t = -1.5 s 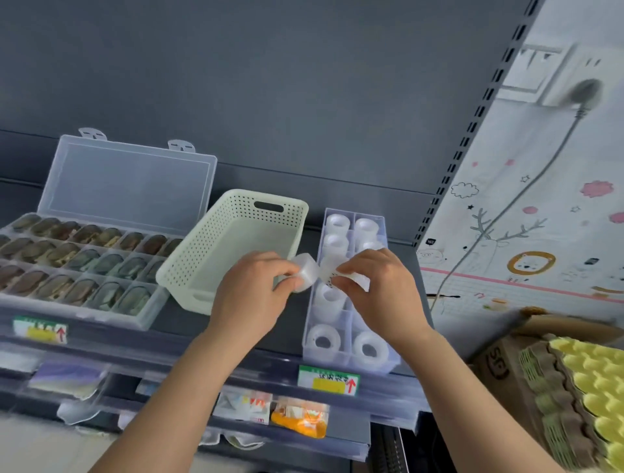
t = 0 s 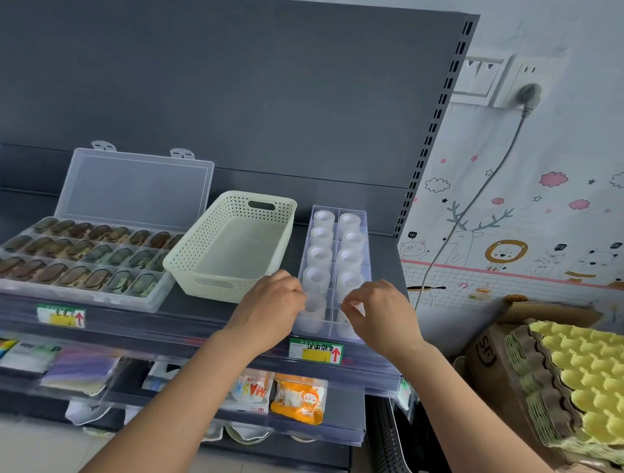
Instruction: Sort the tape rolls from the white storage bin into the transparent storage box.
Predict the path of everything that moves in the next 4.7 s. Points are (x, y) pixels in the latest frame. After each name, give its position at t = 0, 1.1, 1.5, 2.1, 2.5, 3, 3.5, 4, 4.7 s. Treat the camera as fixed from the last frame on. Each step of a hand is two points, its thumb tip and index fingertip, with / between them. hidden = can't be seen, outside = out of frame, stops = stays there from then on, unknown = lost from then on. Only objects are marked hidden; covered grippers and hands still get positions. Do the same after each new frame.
white perforated storage bin: (234, 245) (235, 245) (234, 233) (105, 246) outside outside outside outside outside
left hand: (289, 312)/(298, 311) (184, 243)/(188, 242) (178, 225)/(185, 220) (2, 266)/(26, 248) outside outside outside outside outside
right hand: (343, 299)/(341, 299) (274, 251)/(280, 253) (284, 247)/(277, 245) (177, 246)/(165, 232) outside outside outside outside outside

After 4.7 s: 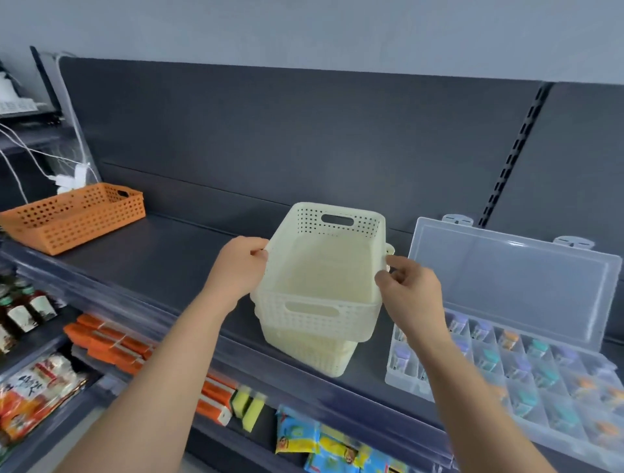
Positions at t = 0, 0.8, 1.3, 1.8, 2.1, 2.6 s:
white perforated storage bin: (323, 271) (318, 272) (317, 277) (252, 242) (179, 219) (115, 207)
pale yellow perforated basket stack: (308, 349) (308, 349) (302, 347) (246, 310) (178, 281) (113, 261)
left hand: (254, 256)/(267, 263) (265, 254)/(262, 260) (275, 261)/(288, 243) (206, 234)/(218, 215) (136, 214)/(147, 197) (85, 198)/(98, 187)
right hand: (387, 275)/(380, 253) (371, 300)/(383, 295) (362, 289)/(374, 277) (297, 252)/(305, 230) (214, 225)/(224, 206) (138, 211)/(154, 197)

